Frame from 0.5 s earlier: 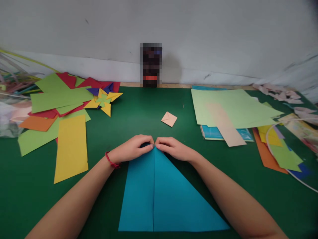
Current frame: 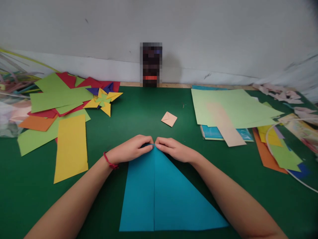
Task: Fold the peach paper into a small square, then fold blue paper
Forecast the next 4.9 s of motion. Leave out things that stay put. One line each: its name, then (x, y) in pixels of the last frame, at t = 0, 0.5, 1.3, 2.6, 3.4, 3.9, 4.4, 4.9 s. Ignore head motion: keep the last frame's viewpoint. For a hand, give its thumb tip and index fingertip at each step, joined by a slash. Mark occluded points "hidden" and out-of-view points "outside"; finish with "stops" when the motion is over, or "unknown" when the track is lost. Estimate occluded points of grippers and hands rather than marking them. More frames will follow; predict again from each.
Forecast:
blue folded paper sheet: (162, 195) (162, 194) (160, 188) (164, 186) (164, 185) (162, 185) stops
left hand: (155, 146)/(152, 151) (154, 147)/(153, 151) (154, 146)/(152, 148) (155, 160)/(154, 143) (152, 159)/(153, 143) (150, 159)/(153, 143) (150, 159)/(152, 143) (152, 162)/(153, 145)
right hand: (156, 145)/(158, 152) (156, 145)/(159, 152) (155, 144)/(155, 149) (155, 142)/(156, 144) (156, 142)/(157, 147) stops

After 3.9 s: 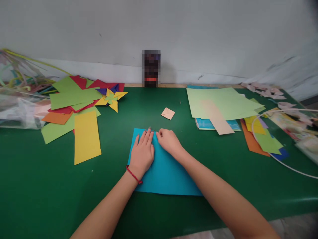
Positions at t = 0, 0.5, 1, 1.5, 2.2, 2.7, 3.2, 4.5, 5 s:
blue folded paper sheet: (163, 166) (163, 166) (163, 166) (162, 166) (165, 171) (161, 157) (159, 154) (160, 162) (161, 164)
right hand: (157, 132)/(158, 138) (157, 132)/(159, 137) (158, 133)/(159, 138) (158, 135)/(160, 142) (166, 151)/(172, 158) (169, 147)/(173, 151) (174, 145)/(179, 152) (161, 138)/(166, 144) (162, 138)/(167, 145)

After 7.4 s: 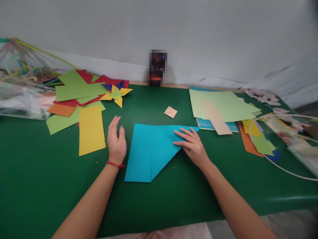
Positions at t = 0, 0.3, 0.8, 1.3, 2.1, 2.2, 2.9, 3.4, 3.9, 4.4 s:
blue folded paper sheet: (156, 147) (157, 146) (157, 145) (157, 144) (159, 144) (159, 144) (159, 146) (159, 147) (157, 145) (156, 139)
left hand: (123, 128)/(121, 116) (150, 143)/(152, 130) unknown
right hand: (181, 143)/(174, 144) (186, 140)/(175, 138) (195, 129)/(200, 122) (191, 125)/(194, 121) (183, 134)/(183, 137) (183, 135)/(184, 139) (182, 142)/(185, 148) (181, 145)/(187, 154) (182, 134)/(181, 136) (185, 124)/(184, 126)

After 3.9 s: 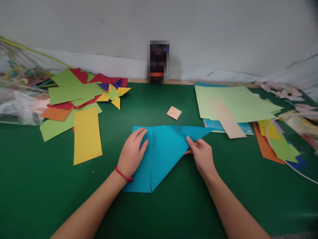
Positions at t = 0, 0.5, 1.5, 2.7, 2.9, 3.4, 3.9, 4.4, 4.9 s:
blue folded paper sheet: (159, 152) (157, 146) (161, 149) (159, 165) (158, 166) (158, 167) (159, 171) (161, 176) (161, 172)
left hand: (148, 141)/(148, 129) (150, 129)/(149, 124) (154, 132)/(149, 136) (160, 144)/(159, 147) (159, 145)/(158, 147) (160, 145)/(158, 149) (161, 141)/(163, 143) (162, 139)/(165, 139) (162, 144)/(163, 142)
right hand: (187, 139)/(187, 141) (191, 128)/(190, 130) (189, 131)/(187, 131) (164, 146)/(166, 147) (163, 144)/(167, 147) (163, 145)/(168, 147) (167, 142)/(175, 142) (171, 138)/(168, 141) (170, 146)/(164, 145)

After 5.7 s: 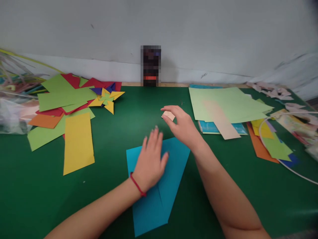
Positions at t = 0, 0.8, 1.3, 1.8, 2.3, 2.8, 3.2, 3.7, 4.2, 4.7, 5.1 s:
blue folded paper sheet: (161, 179) (162, 190) (155, 170) (154, 165) (158, 163) (159, 162) (162, 151) (166, 150) (150, 150) (159, 146) (163, 155)
left hand: (168, 153)/(164, 134) (171, 164)/(172, 150) (178, 194)/(182, 178) (175, 191)/(180, 177) (155, 163)/(150, 147) (153, 158)/(147, 142) (147, 158)/(146, 145) (145, 155)/(147, 147) (137, 147)/(144, 147) (134, 147)/(142, 149) (140, 153)/(140, 146)
right hand: (167, 116)/(161, 111) (167, 141)/(165, 131) (195, 135)/(195, 126) (199, 136)/(203, 127) (182, 141)/(180, 139) (181, 143)/(179, 140) (181, 142)/(175, 135) (231, 134)/(307, 106) (169, 145)/(150, 144) (183, 139)/(167, 144) (181, 152)/(172, 131)

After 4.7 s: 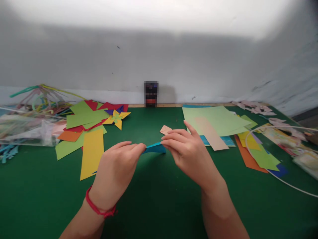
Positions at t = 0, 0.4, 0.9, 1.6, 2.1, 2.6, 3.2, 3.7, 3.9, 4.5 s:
blue folded paper sheet: (155, 148) (155, 151) (161, 157) (169, 147) (162, 151) (155, 145) (158, 142) (160, 142) stops
left hand: (139, 150)/(145, 153) (143, 153)/(144, 150) (152, 152)/(154, 148) (138, 148)/(141, 147) (154, 146)/(158, 142) (147, 147)/(154, 146) (145, 146)/(155, 145) (145, 147)/(154, 147) (148, 147)/(157, 146) (145, 146)/(149, 146)
right hand: (170, 145)/(160, 148) (167, 151)/(161, 139) (169, 144)/(166, 148) (191, 133)/(190, 135) (172, 139)/(168, 141) (163, 143)/(156, 144) (169, 140)/(163, 141) (174, 141)/(170, 137) (173, 143)/(168, 145) (181, 138)/(175, 142)

